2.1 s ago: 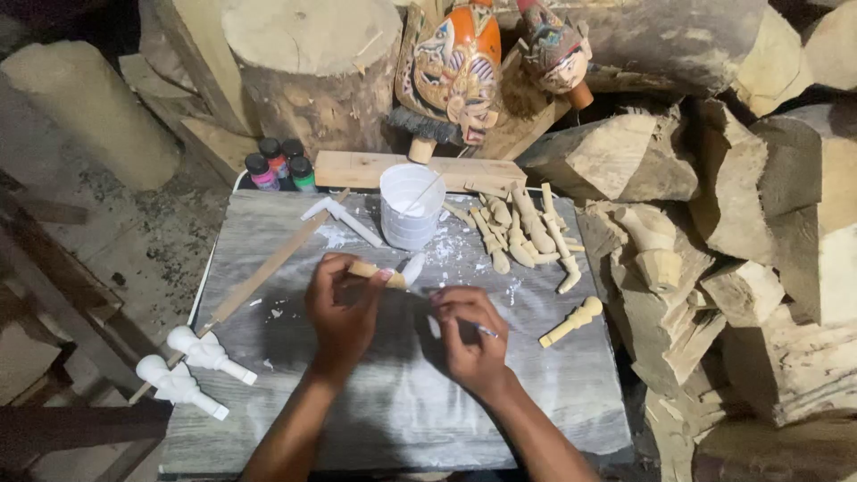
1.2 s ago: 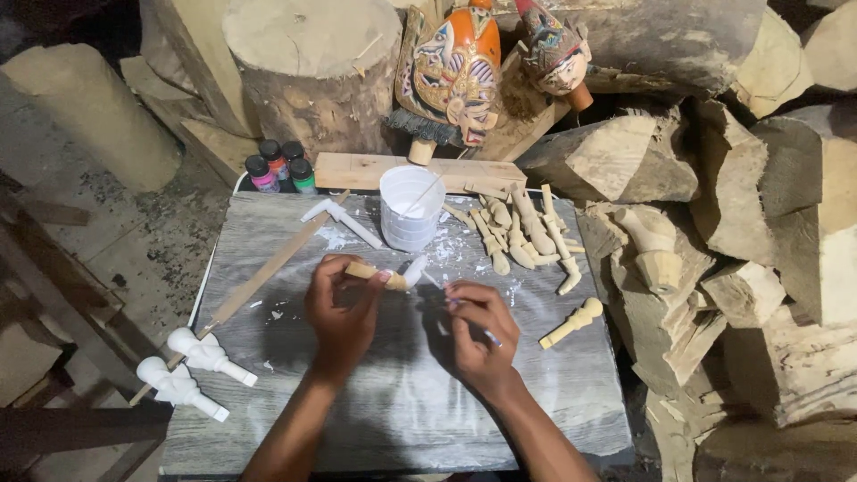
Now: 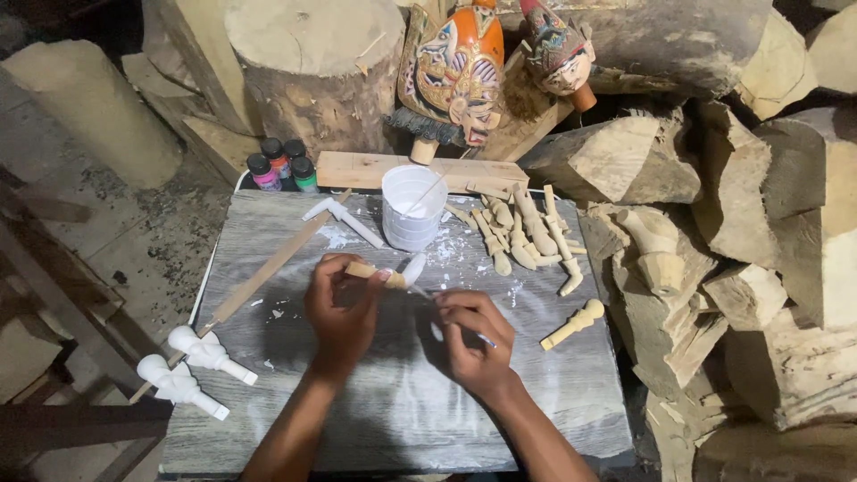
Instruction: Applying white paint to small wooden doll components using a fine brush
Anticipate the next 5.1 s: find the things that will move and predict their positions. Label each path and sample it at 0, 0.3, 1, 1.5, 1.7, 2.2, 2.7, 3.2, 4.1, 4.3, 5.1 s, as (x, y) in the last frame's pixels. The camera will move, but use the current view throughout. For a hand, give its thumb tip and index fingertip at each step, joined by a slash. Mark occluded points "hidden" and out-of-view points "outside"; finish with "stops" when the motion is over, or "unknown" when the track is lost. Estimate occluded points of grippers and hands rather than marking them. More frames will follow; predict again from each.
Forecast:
fine blue paintbrush: (457, 317) (460, 305) (475, 307) (476, 307) (463, 312) (473, 303) (491, 283) (489, 236) (408, 190) (409, 189) (456, 166)
left hand: (384, 270)/(358, 266) (383, 271)/(357, 267) (381, 267)/(360, 261) (377, 267)/(356, 257) (377, 267)/(357, 258) (379, 267)/(359, 258) (382, 271)/(367, 266) (376, 272)/(363, 264) (386, 278)/(369, 256) (387, 278)/(372, 256) (390, 277)/(378, 267)
right hand: (442, 311)/(439, 319) (451, 302)/(442, 308) (464, 302)/(459, 302) (468, 295)/(461, 304) (452, 308)/(449, 315) (460, 293)/(456, 300) (484, 279)/(486, 281) (488, 240)/(486, 230) (413, 181)/(405, 181) (411, 188)/(406, 186) (475, 153)/(481, 147)

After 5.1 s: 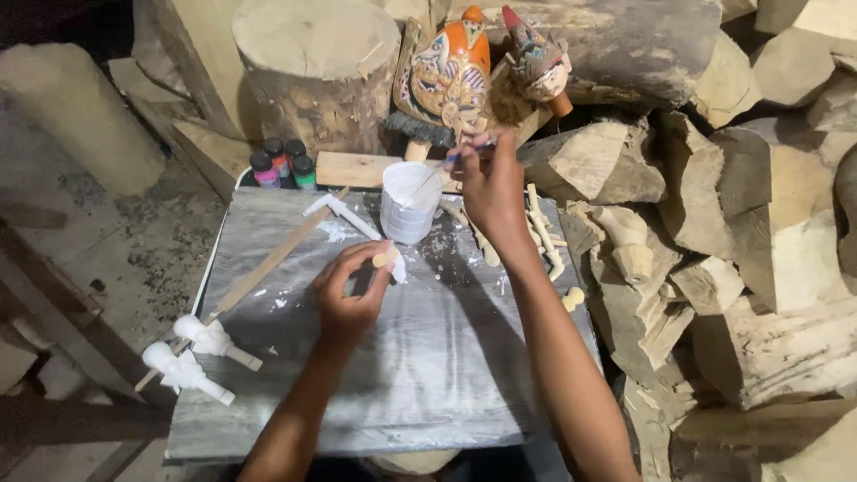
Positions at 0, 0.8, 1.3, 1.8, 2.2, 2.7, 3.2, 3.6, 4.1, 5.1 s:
wooden doll limb with white-painted tip: (387, 262) (373, 248) (377, 245) (377, 249) stops
fine blue paintbrush: (453, 161) (476, 192) (467, 208) (457, 244) (460, 244) (461, 250) (459, 252) (461, 249) (462, 254) (464, 257)
left hand: (394, 260)/(385, 250) (365, 252)/(355, 233) (361, 250)/(353, 226) (359, 248)/(354, 225) (358, 250)/(355, 225) (359, 250)/(357, 223) (362, 250)/(360, 224) stops
right hand: (470, 148)/(475, 143) (469, 193)/(484, 188) (473, 207)/(492, 201) (459, 240)/(475, 227) (463, 242)/(481, 225) (462, 250)/(480, 231) (456, 254)/(474, 238) (457, 251)/(475, 235) (460, 254)/(478, 239) (465, 255)/(483, 242)

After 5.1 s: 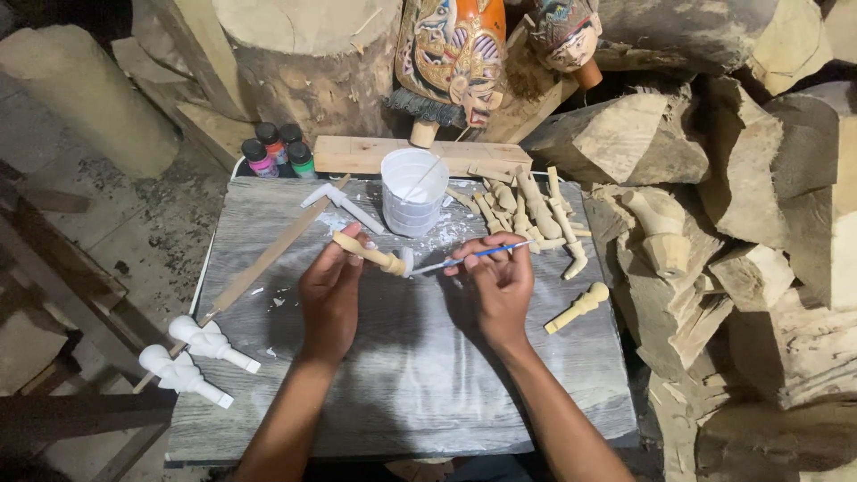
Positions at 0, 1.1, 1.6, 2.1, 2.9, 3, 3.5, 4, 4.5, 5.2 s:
fine blue paintbrush: (469, 258) (467, 259) (469, 263) (465, 268) (466, 265) (467, 268) (471, 267) (469, 267) (464, 275) (458, 280)
right hand: (470, 257)/(490, 241) (465, 258)/(484, 247) (463, 264)/(483, 253) (457, 271)/(478, 258) (461, 267)/(481, 256) (464, 266)/(483, 257) (466, 266)/(484, 256) (466, 266)/(483, 257) (456, 277)/(474, 266) (449, 280)/(465, 264)

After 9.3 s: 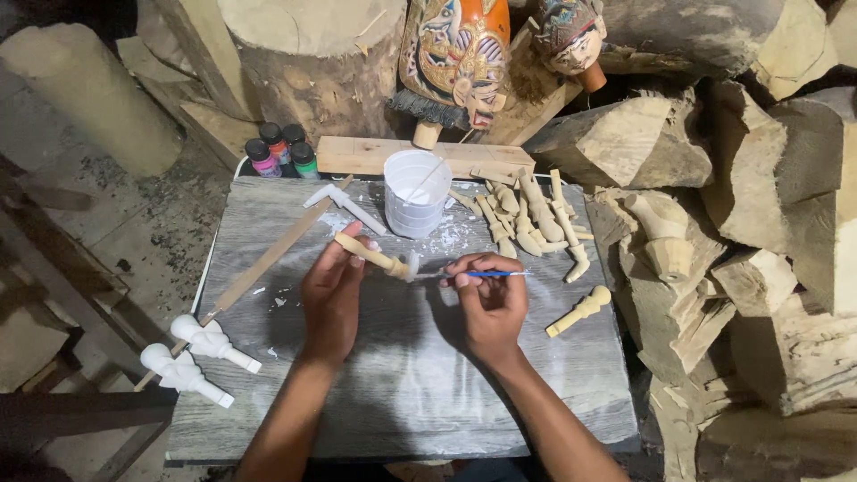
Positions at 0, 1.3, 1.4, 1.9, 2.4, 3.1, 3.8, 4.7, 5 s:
right hand: (464, 274)/(480, 265) (472, 263)/(487, 254) (469, 267)/(485, 257) (476, 258)/(491, 246) (472, 266)/(488, 256) (475, 262)/(488, 254) (474, 269)/(487, 257) (471, 275)/(485, 265) (469, 274)/(482, 271)

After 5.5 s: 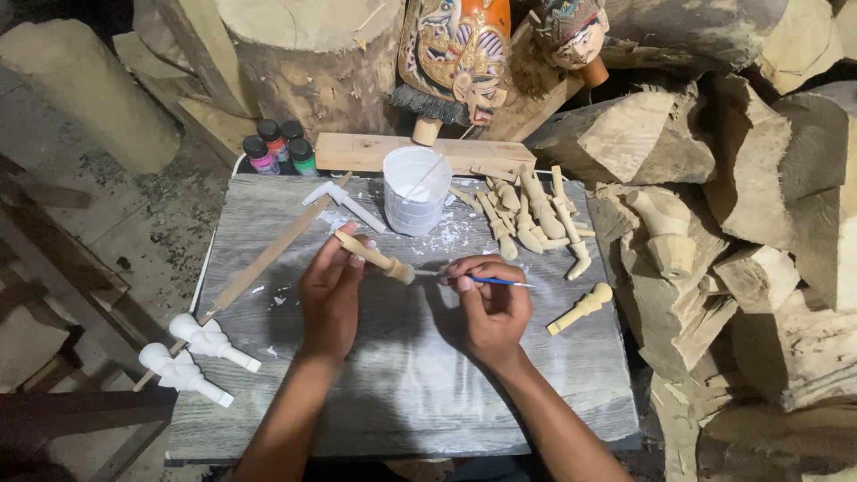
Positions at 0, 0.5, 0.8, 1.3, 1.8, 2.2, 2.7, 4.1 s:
right hand: (463, 279)/(476, 277) (455, 286)/(468, 283) (463, 279)/(473, 278) (450, 286)/(461, 284) (454, 283)/(464, 284) (450, 283)/(460, 284) stops

